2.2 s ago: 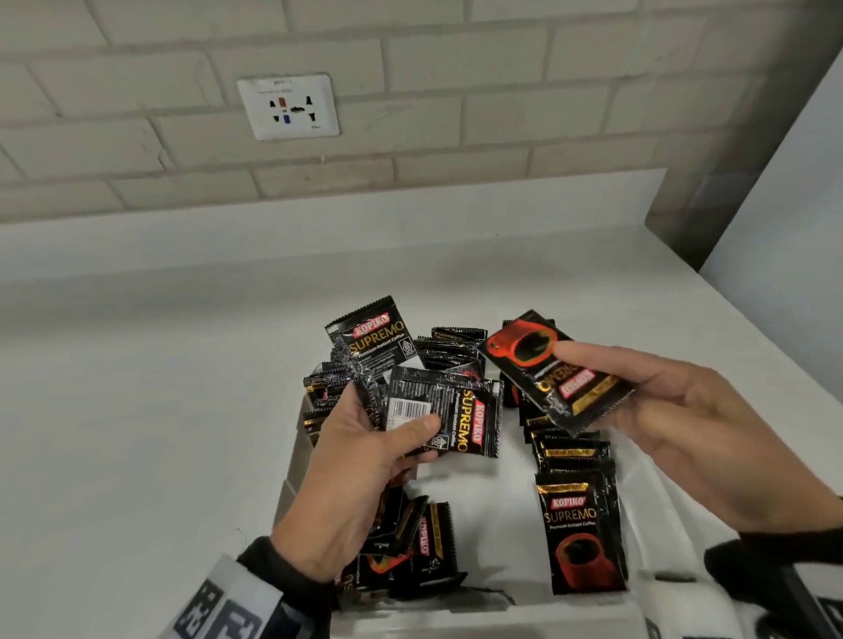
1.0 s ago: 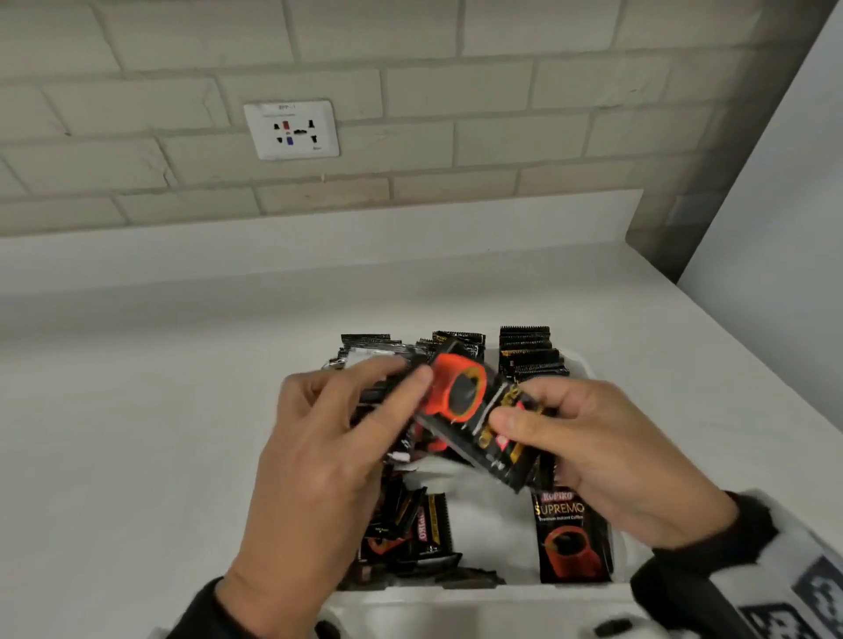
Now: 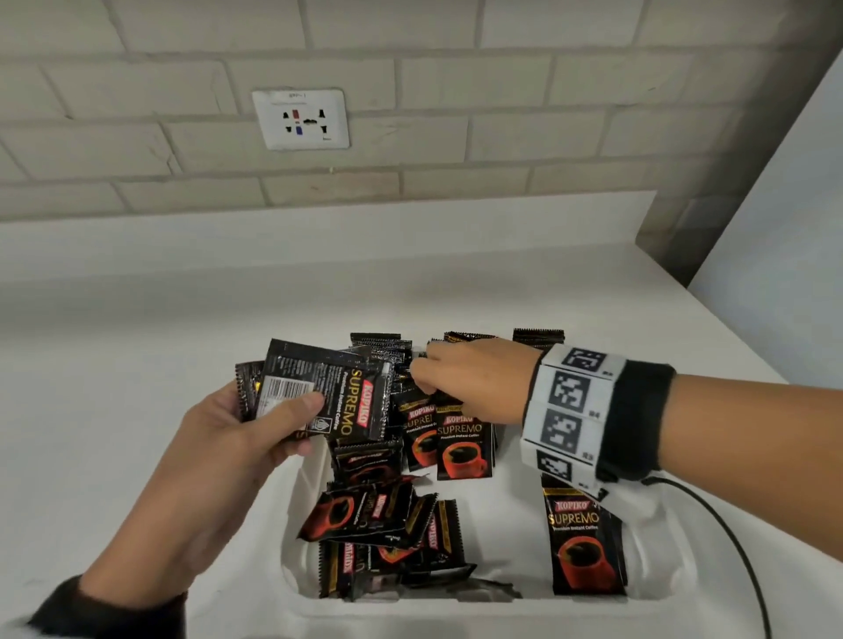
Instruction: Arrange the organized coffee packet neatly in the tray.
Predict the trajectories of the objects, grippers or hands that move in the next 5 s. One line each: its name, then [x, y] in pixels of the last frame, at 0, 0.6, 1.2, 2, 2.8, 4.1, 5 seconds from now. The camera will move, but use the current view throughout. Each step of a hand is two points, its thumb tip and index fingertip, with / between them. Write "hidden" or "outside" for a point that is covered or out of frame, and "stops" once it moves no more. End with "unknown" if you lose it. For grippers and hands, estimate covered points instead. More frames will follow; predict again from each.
black Kopiko coffee packet: [325, 391] [409, 373] [514, 321] [503, 387] [536, 380] [472, 372] [466, 446]
black Kopiko coffee packet: [250, 389] [335, 367] [376, 368] [289, 336] [374, 339] [457, 380] hidden
left hand: [339, 427]/[330, 389] [411, 397]/[392, 371] [374, 388]/[384, 367] [263, 342]/[316, 339] [384, 299]/[400, 302] [464, 394]/[461, 343] [484, 459]/[464, 423]
right hand: [455, 384]/[418, 379] [428, 399]/[441, 383] [556, 339]/[541, 335] [541, 383]/[537, 388] [566, 364]/[552, 360] [473, 379]/[459, 358] [458, 425]/[466, 394]

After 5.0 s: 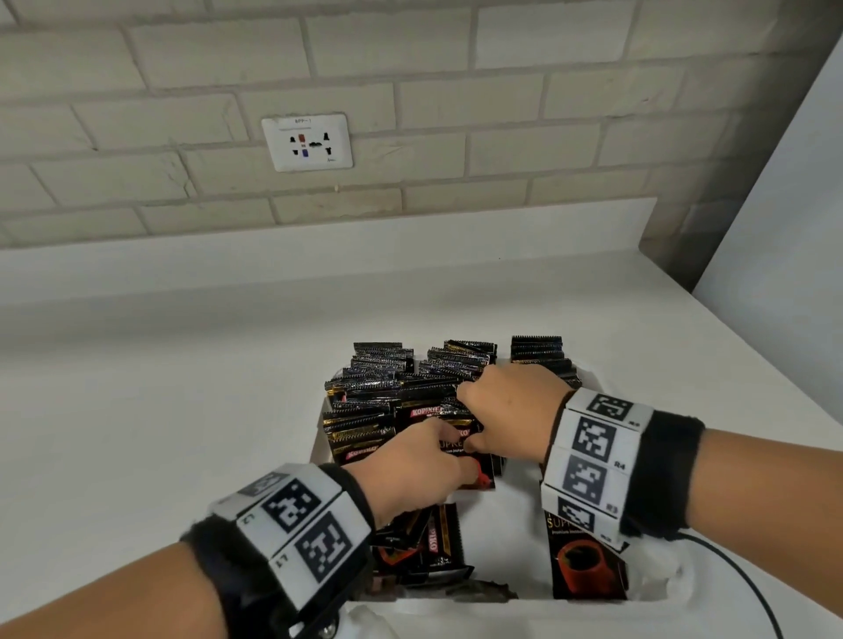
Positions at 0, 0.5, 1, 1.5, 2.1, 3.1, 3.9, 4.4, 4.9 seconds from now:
black Kopiko coffee packet: [468, 452] [470, 453] [476, 459] [476, 461] [471, 460] [480, 483] [471, 438] [471, 438] hidden
bunch of black coffee packets: [402, 538] [402, 538] [402, 538] [402, 538] [402, 538] [402, 538] [349, 530] [340, 513] [339, 468]
left hand: [481, 463]/[464, 428] [484, 464]/[472, 429] [480, 463]/[483, 431] [474, 436]/[483, 427] [400, 363]/[437, 340] [417, 370]/[417, 347] [371, 453]/[397, 360] [372, 460]/[398, 366] [368, 422]/[382, 341]
right hand: [456, 430]/[465, 401] [475, 401]/[477, 352] [466, 420]/[491, 353] [473, 439]/[494, 373] [475, 449]/[491, 380] [476, 453]/[450, 403] [411, 589]/[349, 512] [388, 530]/[342, 498] [427, 476]/[413, 458]

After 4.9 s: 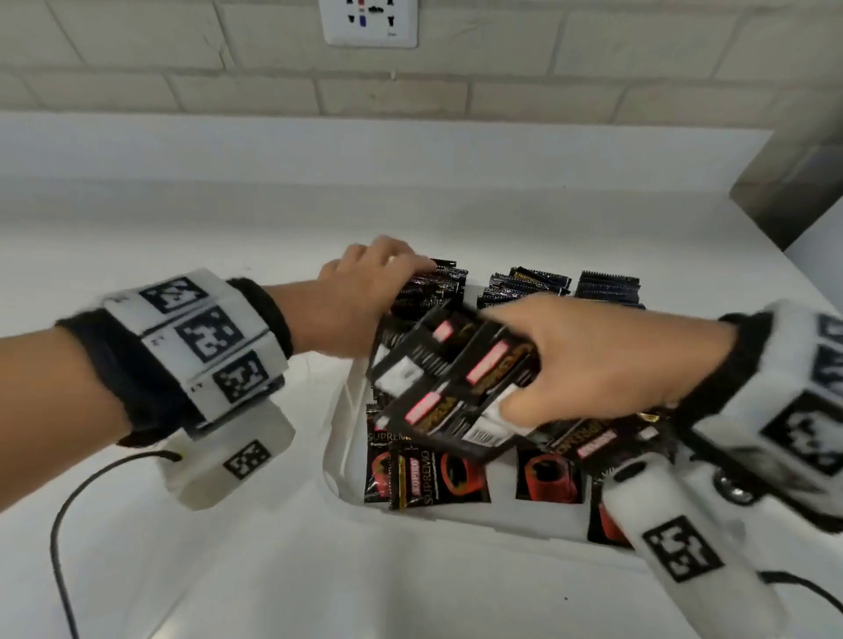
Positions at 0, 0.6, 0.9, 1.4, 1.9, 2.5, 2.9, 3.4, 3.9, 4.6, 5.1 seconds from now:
bunch of black coffee packets: [450, 379] [527, 316] [524, 310] [483, 320] [485, 319] [462, 319] [450, 323] [466, 305] [412, 294] [399, 273] [441, 246]
few black Kopiko coffee packets: hidden [588, 384] [585, 380] [588, 386] [659, 380] [558, 350] [586, 338] [560, 380] [535, 401] [559, 362] [553, 337]
left hand: [417, 341]/[439, 256] [558, 311]/[548, 307] [553, 321]/[550, 302] [524, 348]/[517, 316] [517, 330]/[501, 290] [538, 375]/[539, 335] [521, 370]/[524, 329] [532, 379]/[557, 351] [454, 301]/[465, 283] [460, 284]/[454, 254] [496, 273]/[498, 251]
right hand: [489, 405]/[480, 384] [521, 347]/[507, 297] [536, 328]/[585, 288] [588, 339]/[558, 367] [624, 313]/[674, 346] [567, 298]/[554, 285] [552, 326]/[561, 308] [533, 375]/[535, 373] [506, 389]/[514, 396] [536, 349]/[524, 345] [511, 341]/[528, 328]

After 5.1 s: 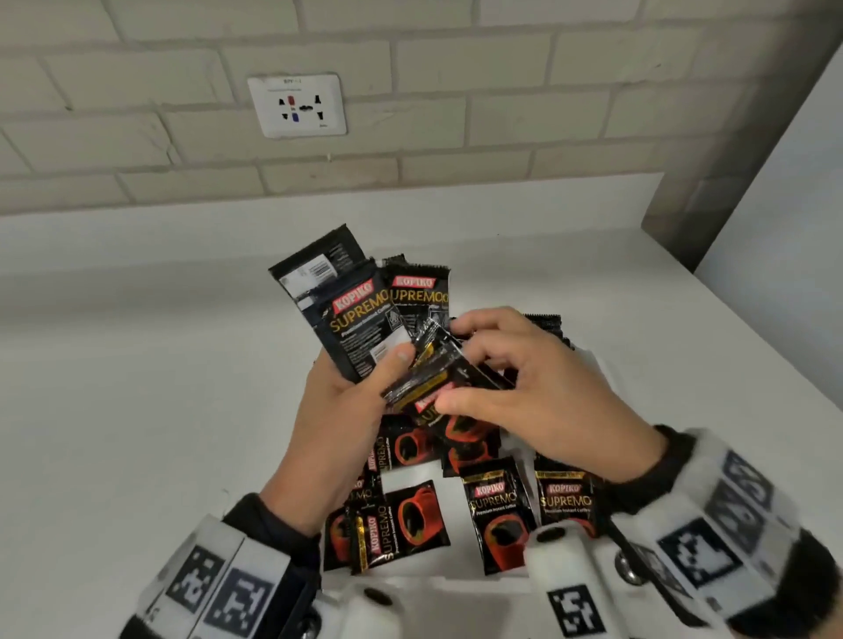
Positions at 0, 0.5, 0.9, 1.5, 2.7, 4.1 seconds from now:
bunch of black coffee packets: [362, 316] [313, 284] [320, 296] [352, 339] [377, 374] [379, 369]
few black Kopiko coffee packets: [448, 393] [516, 430] [492, 512] [489, 527] stops
few black Kopiko coffee packets: hidden hidden hidden hidden [467, 384] [503, 354]
left hand: [413, 335]/[416, 313] [355, 301]/[363, 285] [359, 320]/[372, 308] [388, 360]/[400, 342] [419, 366]/[440, 369] [388, 368]/[352, 294]
right hand: [429, 395]/[443, 382] [493, 406]/[475, 382] [478, 482]/[488, 470] [476, 389]/[486, 393] [465, 379]/[454, 367] [492, 341]/[505, 329]

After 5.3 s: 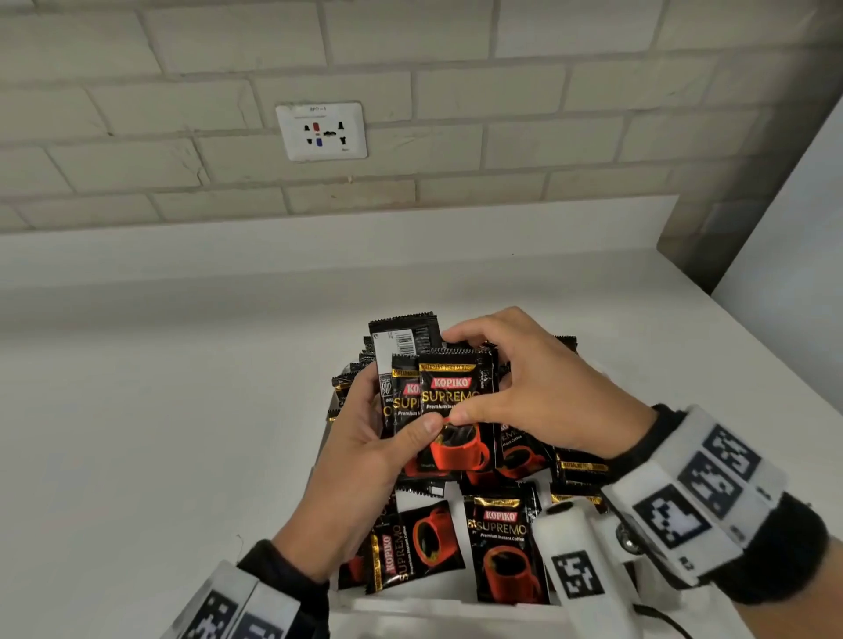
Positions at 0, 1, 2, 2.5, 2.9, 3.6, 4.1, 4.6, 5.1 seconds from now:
bunch of black coffee packets: [402, 369] [395, 316] [261, 338] [289, 365] [312, 385] [394, 379] [396, 380] [389, 375] [385, 364]
few black Kopiko coffee packets: [454, 411] [431, 382] [397, 457] [396, 473] [401, 477] [408, 486] stops
few black Kopiko coffee packets: hidden hidden hidden hidden hidden [415, 362] [443, 372] [548, 322] [448, 387]
left hand: [440, 424]/[420, 353] [442, 398]/[417, 308] [249, 319]/[266, 296] [277, 348]/[297, 323] [299, 362]/[318, 342] [398, 367]/[378, 311] [418, 401]/[434, 377] [390, 368]/[398, 362] [421, 379]/[423, 361]
right hand: [437, 408]/[430, 321] [407, 381]/[406, 338] [381, 463]/[389, 433] [372, 466]/[381, 406] [378, 445]/[397, 395] [416, 368]/[432, 334] [442, 366]/[448, 346] [533, 349]/[525, 309] [435, 399]/[436, 379]

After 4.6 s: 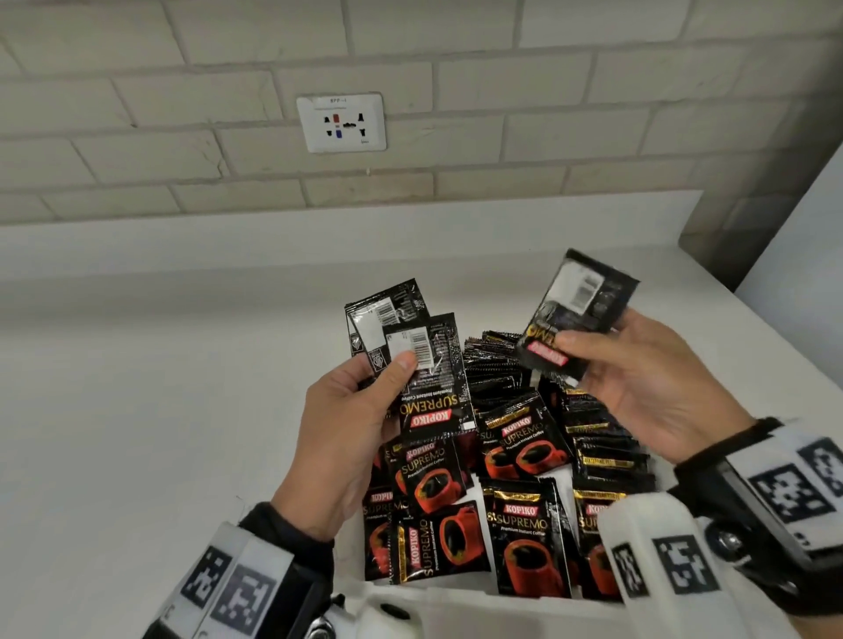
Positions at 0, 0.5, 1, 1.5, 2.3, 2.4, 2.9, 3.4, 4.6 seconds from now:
bunch of black coffee packets: [415, 366] [412, 355] [401, 359] [437, 373] [442, 354] [444, 350] [377, 363] [402, 386] [448, 360]
few black Kopiko coffee packets: [577, 315] [474, 379] [575, 292] [538, 372] [510, 375] [511, 375] [518, 442] [513, 442] [527, 453]
black Kopiko coffee packet: hidden hidden hidden [458, 310] [467, 315] [473, 310] [395, 312] [426, 331] [530, 343]
left hand: [416, 358]/[423, 353] [449, 371]/[449, 353] [417, 353]/[379, 286] [456, 367]/[435, 258] [511, 392]/[513, 379] [513, 397]/[508, 385] [396, 367]/[423, 350] [419, 386]/[447, 375] [455, 366]/[483, 370]
right hand: [562, 342]/[552, 302] [461, 391]/[462, 371] [556, 319]/[572, 277] [566, 346]/[548, 340] [512, 363]/[500, 305] [510, 364]/[496, 334] [519, 427]/[504, 411] [506, 430]/[483, 390] [549, 342]/[542, 325]

